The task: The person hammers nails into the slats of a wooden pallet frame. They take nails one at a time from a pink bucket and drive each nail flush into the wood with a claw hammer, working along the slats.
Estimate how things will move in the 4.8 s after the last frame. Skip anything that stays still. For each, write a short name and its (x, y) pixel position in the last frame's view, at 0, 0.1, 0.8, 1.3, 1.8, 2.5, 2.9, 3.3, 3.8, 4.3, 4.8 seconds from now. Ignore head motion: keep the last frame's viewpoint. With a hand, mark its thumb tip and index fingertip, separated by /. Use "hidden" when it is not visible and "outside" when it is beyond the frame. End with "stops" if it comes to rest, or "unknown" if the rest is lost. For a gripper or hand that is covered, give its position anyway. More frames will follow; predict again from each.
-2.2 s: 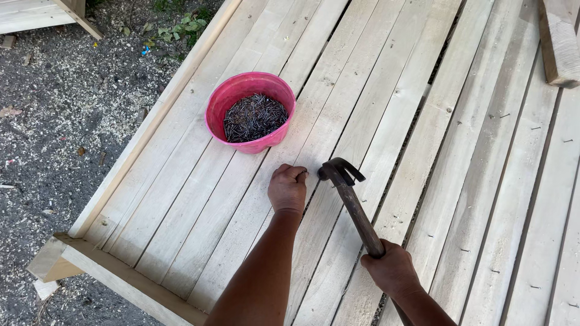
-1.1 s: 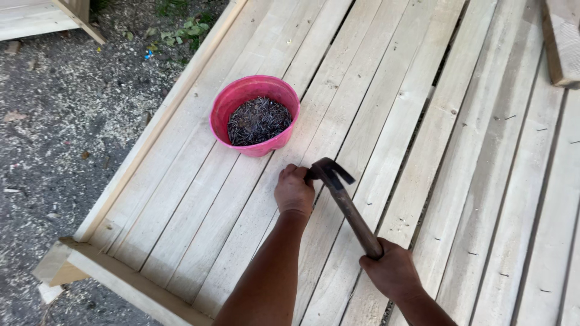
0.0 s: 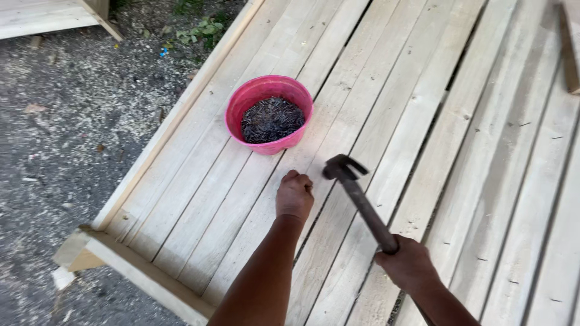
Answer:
claw hammer: (364, 206) (372, 205) (367, 178) (364, 178) (363, 180) (364, 176) (364, 175) (366, 178) (363, 183) (366, 183) (369, 178)
pink bucket of nails: (269, 113) (269, 113) (259, 103) (257, 105) (257, 103) (253, 104) (254, 102) (253, 102) (335, 48) (345, 42) (345, 42)
small metal nail: hidden hidden hidden hidden hidden hidden hidden hidden hidden (304, 120) (300, 142)
left hand: (305, 187)/(309, 187) (307, 185)/(310, 184) (294, 123)/(289, 119) (274, 118)/(271, 105) (285, 101)/(282, 104) (259, 114)/(263, 104) (248, 109)/(245, 108) (229, 110)/(225, 113) (313, 71)/(313, 78) (304, 120)/(298, 122) (294, 142)/(297, 138)
right hand: (376, 256)/(382, 252) (378, 254)/(381, 252) (365, 215)/(376, 214) (369, 215)/(374, 221) (368, 216)/(374, 222) (370, 212)/(374, 220) (369, 213)/(375, 222) (369, 214)/(375, 223) (367, 217)/(375, 222) (369, 219)/(377, 225) (368, 214)/(378, 218)

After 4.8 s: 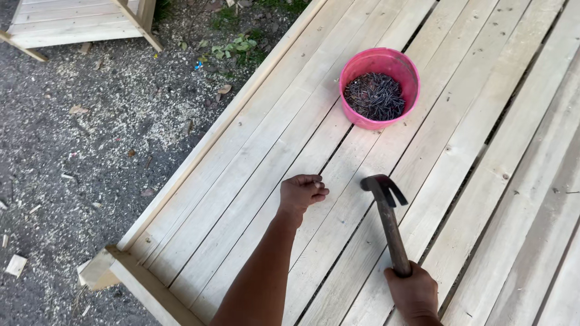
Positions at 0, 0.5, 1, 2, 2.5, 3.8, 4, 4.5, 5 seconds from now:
claw hammer: (391, 229) (392, 231) (372, 246) (361, 232) (364, 236) (379, 197) stops
pink bucket of nails: (379, 88) (379, 88) (379, 88) (379, 88) (379, 88) (379, 88) (380, 85) (339, 86) (294, 103)
small metal nail: (324, 186) (309, 196) (318, 205) (317, 204) (317, 204) hidden hidden hidden hidden
left hand: (317, 186)/(321, 181) (306, 198)/(309, 194) (315, 205)/(317, 205) (300, 217)/(302, 216) (299, 217)/(302, 216) (353, 132)/(351, 99) (382, 134)/(388, 105) (345, 117)/(344, 123) (300, 128)/(294, 107)
right hand: (387, 269)/(397, 272) (389, 275)/(399, 281) (375, 293)/(387, 293) (368, 273)/(378, 273) (376, 283)/(384, 274) (395, 225)/(400, 219) stops

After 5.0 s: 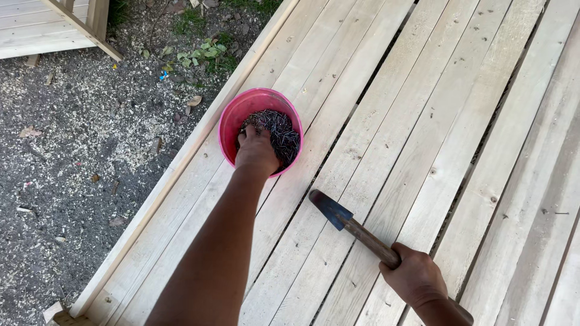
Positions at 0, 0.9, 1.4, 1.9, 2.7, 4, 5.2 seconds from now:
claw hammer: (361, 233) (364, 232) (365, 230) (365, 230) (365, 226) (318, 247) (308, 250)
left hand: (273, 158)/(265, 134) (278, 145)/(277, 142) (274, 164)/(278, 156) (260, 151)/(264, 145) (252, 190)/(251, 186) (267, 229)/(267, 227) (250, 237)/(253, 236)
right hand: (382, 263)/(389, 257) (381, 264)/(390, 258) (381, 262)/(390, 254) (381, 263)/(392, 258) (381, 263)/(393, 264) (328, 295)/(341, 298) (322, 302)/(332, 298)

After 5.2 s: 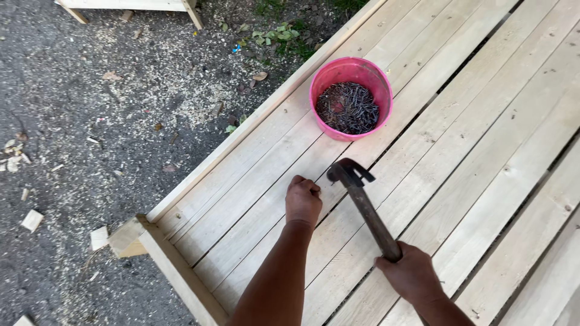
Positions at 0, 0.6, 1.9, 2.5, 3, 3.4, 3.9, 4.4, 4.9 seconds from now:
claw hammer: (370, 214) (370, 221) (380, 195) stops
left hand: (314, 191)/(317, 191) (313, 192)/(317, 192) (342, 123)/(342, 119) (339, 103)/(346, 97) (341, 112)/(344, 108) (301, 141)/(303, 139) (305, 164)/(306, 162) (301, 172)/(305, 168) (301, 162)/(302, 159)
right hand: (377, 261)/(386, 263) (378, 272)/(385, 270) (403, 223)/(408, 221) stops

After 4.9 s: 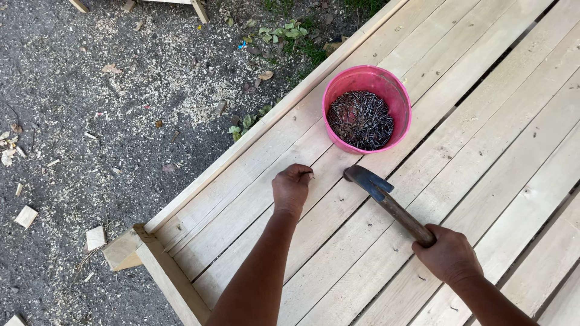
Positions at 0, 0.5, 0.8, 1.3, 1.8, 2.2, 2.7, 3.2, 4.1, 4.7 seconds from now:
claw hammer: (394, 208) (391, 212) (384, 208) (362, 211) (365, 193) (366, 202) (382, 195) (380, 189) (381, 192) (384, 193)
left hand: (310, 174)/(311, 171) (314, 178)/(315, 177) (316, 180)/(317, 180) (317, 180)/(317, 179) (301, 189)/(303, 188) (300, 190)/(303, 189) (299, 156)/(301, 154) (344, 118)/(345, 111) (348, 122)/(356, 116) (356, 127)/(361, 125)
right hand: (415, 243)/(421, 245) (411, 248)/(419, 247) (392, 257)/(403, 259) (369, 258)/(381, 259) (368, 246)/(378, 247) (371, 257)/(382, 259) (398, 236)/(405, 228) (402, 213)/(404, 204) stops

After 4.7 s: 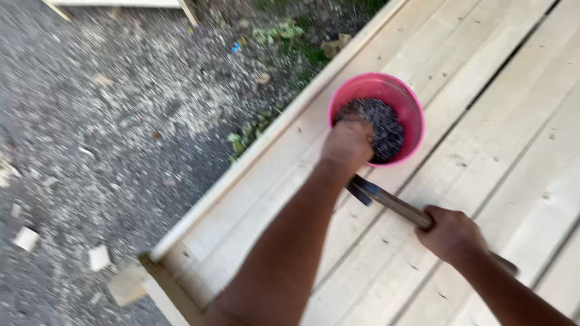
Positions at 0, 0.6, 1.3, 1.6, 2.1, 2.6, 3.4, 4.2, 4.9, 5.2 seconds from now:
claw hammer: (398, 206) (395, 203) (395, 175) (366, 188) (359, 196) (358, 199) (349, 202) (356, 197) (356, 200) (348, 200)
left hand: (366, 140)/(372, 137) (326, 140)/(326, 138) (296, 194)/(295, 187) (283, 185)/(288, 177) (295, 171)/(298, 168) (303, 172)/(305, 171) (302, 173)/(302, 171) (304, 169)/(306, 168) (293, 175)/(296, 175) (289, 182)/(293, 180)
right hand: (417, 226)/(424, 219) (418, 227)/(425, 222) (392, 218)/(404, 225) (369, 234)/(379, 237) (364, 245)/(375, 248) (362, 246)/(373, 250) (359, 251)/(370, 254) (364, 246)/(375, 247) (365, 247)/(375, 246) (356, 247)/(366, 241)

